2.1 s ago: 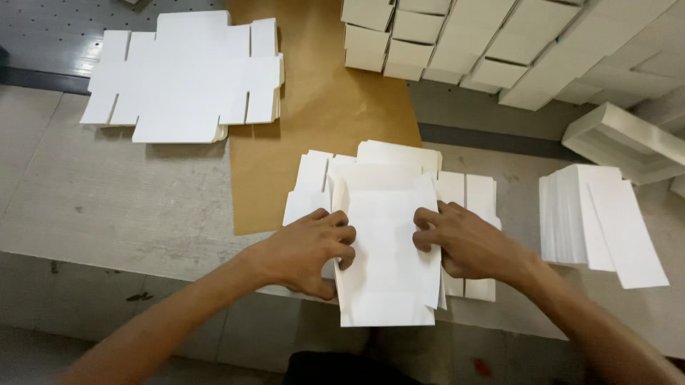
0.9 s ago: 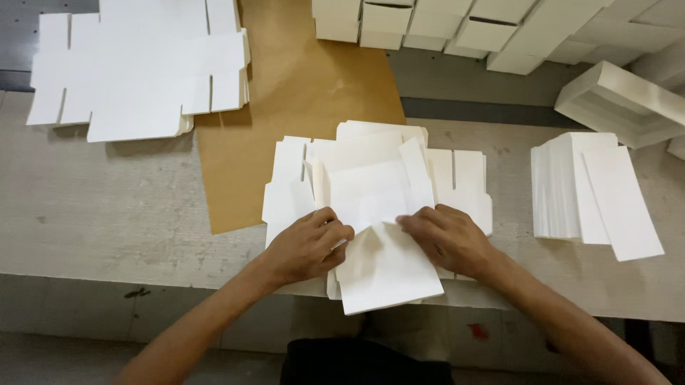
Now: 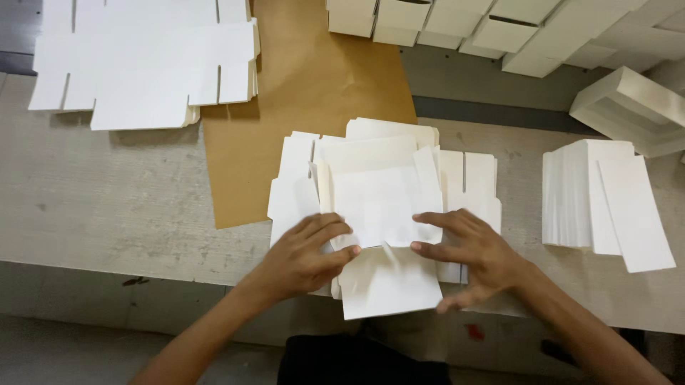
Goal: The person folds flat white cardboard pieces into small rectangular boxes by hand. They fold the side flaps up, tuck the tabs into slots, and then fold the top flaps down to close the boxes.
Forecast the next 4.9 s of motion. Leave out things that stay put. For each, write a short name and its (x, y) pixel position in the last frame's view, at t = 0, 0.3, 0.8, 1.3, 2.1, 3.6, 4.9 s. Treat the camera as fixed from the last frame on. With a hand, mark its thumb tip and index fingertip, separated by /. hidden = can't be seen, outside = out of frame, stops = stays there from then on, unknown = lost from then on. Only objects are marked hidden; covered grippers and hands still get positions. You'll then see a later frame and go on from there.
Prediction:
white cardboard box: (381, 219) (379, 216) (381, 209) (380, 203) (378, 196) (368, 202) (374, 189)
left hand: (348, 263)/(357, 254) (341, 311)/(359, 249) (354, 271)/(351, 259) (351, 259)/(349, 254) (361, 240)/(338, 236) (355, 257)/(355, 248) (335, 254)/(341, 239)
right hand: (439, 318)/(414, 250) (428, 315)/(412, 241) (430, 309)/(406, 240) (424, 239)/(410, 233) (414, 246)/(427, 223) (383, 276)/(382, 251) (422, 221)/(427, 217)

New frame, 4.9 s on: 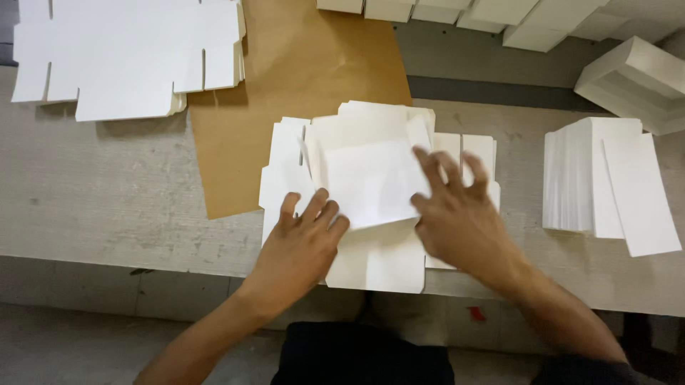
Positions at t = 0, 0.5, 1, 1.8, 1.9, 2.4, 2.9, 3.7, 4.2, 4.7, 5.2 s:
white cardboard box: (369, 176) (363, 186) (360, 186) (361, 165) (364, 169) (380, 198) (367, 239) (361, 227) (357, 227) (355, 212) (359, 210)
left hand: (331, 243)/(337, 228) (376, 288)/(358, 240) (382, 271)/(362, 250) (349, 249)/(342, 206) (322, 225)/(344, 213) (352, 236)/(335, 230) (323, 233)/(316, 235) (326, 239)/(329, 236) (317, 285)/(332, 238) (318, 245)/(324, 232) (320, 232)/(312, 217)
right hand: (420, 208)/(424, 204) (379, 252)/(385, 233) (384, 245)/(388, 233) (371, 255)/(364, 201) (379, 233)/(375, 216) (379, 219)/(380, 203) (424, 265)/(392, 226) (391, 223)/(372, 219) (408, 297)/(367, 230) (390, 275)/(365, 225) (398, 210)/(417, 167)

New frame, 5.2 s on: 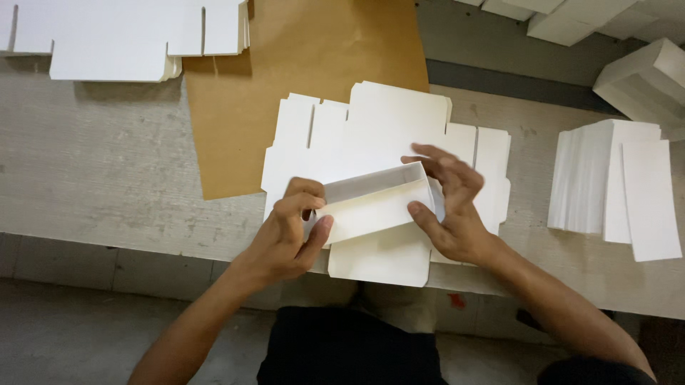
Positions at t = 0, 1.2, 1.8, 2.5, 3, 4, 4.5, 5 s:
white cardboard box: (372, 201) (361, 208) (363, 210) (368, 214) (385, 199) (395, 197) (474, 239) (497, 232)
white rectangular insert card: (652, 200) (652, 200) (652, 200) (652, 200) (652, 200) (652, 200) (652, 200) (671, 223)
left hand: (328, 222)/(322, 207) (365, 233)/(355, 229) (347, 235)/(347, 229) (342, 251)/(337, 237) (364, 256)/(372, 227) (375, 239)/(353, 245) (405, 206)/(430, 219) (440, 209)/(462, 213)
right hand: (412, 203)/(439, 160) (376, 244)/(398, 243) (374, 274)/(392, 254) (411, 223)/(414, 222) (383, 238)/(391, 231) (380, 232)/(387, 221) (575, 284)/(578, 250) (684, 276)/(682, 271)

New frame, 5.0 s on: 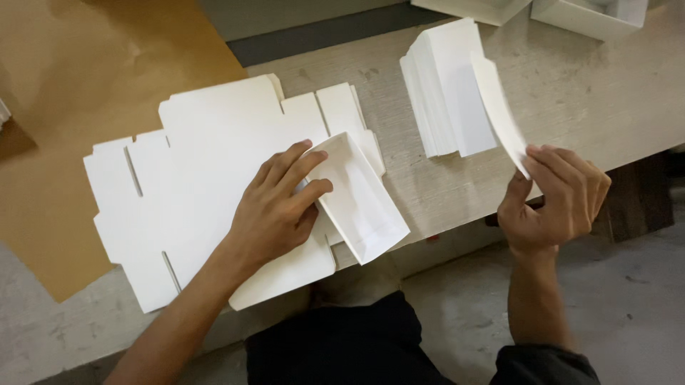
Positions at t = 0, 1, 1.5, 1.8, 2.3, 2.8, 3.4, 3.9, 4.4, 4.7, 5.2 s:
white cardboard box: (355, 198) (274, 230) (266, 241) (265, 241) (275, 236) (286, 230) (258, 207) hidden hidden hidden hidden
white rectangular insert card: (501, 115) (292, 250) (283, 241) (280, 242) (285, 231) (299, 231) (277, 203) hidden hidden hidden hidden
flat white slotted cardboard blank: (238, 192) (238, 192) (238, 192) (238, 192) (238, 192) (238, 192) (238, 192) (238, 192) (241, 197) (237, 195) (252, 193)
left hand: (306, 194)/(324, 191) (171, 250)/(173, 228) (212, 215)/(231, 189) (215, 214)/(232, 187) (215, 225)/(238, 206) (254, 213)/(239, 207) (188, 269)/(151, 215) (280, 304)/(249, 229) (274, 309)/(252, 241) (270, 293)/(253, 266) (239, 293)/(227, 241)
right hand: (525, 163)/(524, 158) (317, 291)/(305, 302) (289, 281)/(283, 284) (287, 281)/(281, 286) (285, 302)/(285, 267) (305, 285)/(310, 281) (320, 265)/(290, 264) unknown

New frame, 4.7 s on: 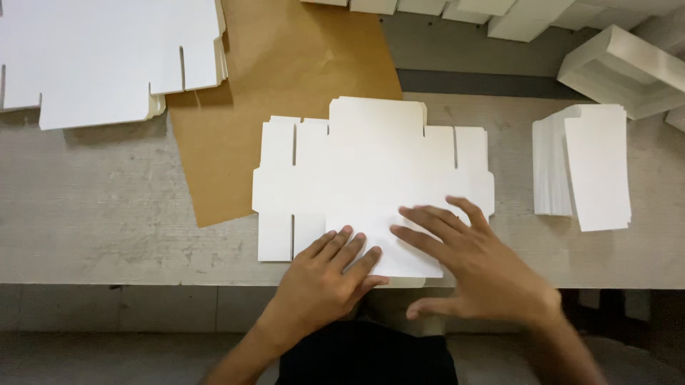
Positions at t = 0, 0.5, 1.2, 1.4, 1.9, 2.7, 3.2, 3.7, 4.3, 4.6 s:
left hand: (385, 280)/(376, 252) (346, 273)/(357, 224) (343, 208)/(334, 178) (343, 211)/(335, 190) (348, 211)/(326, 180) (339, 267)/(353, 252) (364, 243)/(339, 227) (361, 244)/(361, 225) (363, 237)/(368, 220) (362, 240)/(367, 229)
right hand: (404, 312)/(389, 228) (421, 251)/(408, 229) (397, 201)/(399, 176) (348, 221)/(367, 184) (408, 222)/(436, 172) (434, 251)/(416, 250) (410, 245)/(434, 228) (370, 258)/(379, 205) (411, 258)/(404, 217) (418, 252)/(404, 227)

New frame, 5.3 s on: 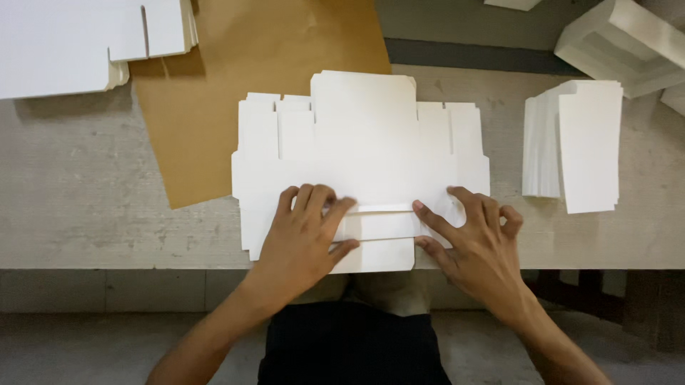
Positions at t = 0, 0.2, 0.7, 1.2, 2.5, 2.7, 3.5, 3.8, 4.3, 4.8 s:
flat white slotted cardboard blank: (362, 173) (365, 170) (359, 194) (339, 187) (338, 161) (344, 159) (345, 162) stops
left hand: (357, 245)/(353, 200) (322, 229)/(349, 228) (226, 207)/(268, 163) (327, 273)/(324, 233) (303, 216)/(315, 231) (329, 262)/(328, 245) (339, 237)/(340, 204) (341, 224)/(339, 215) (330, 252)/(341, 219) (353, 251)/(342, 226)
right hand: (420, 241)/(419, 208) (479, 227)/(465, 183) (450, 257)/(424, 249) (414, 272)/(391, 254) (399, 220)/(384, 206) (395, 250)/(375, 243) (376, 249)/(382, 180) (376, 248)/(365, 214) (362, 243)/(358, 217) (434, 226)/(412, 193)

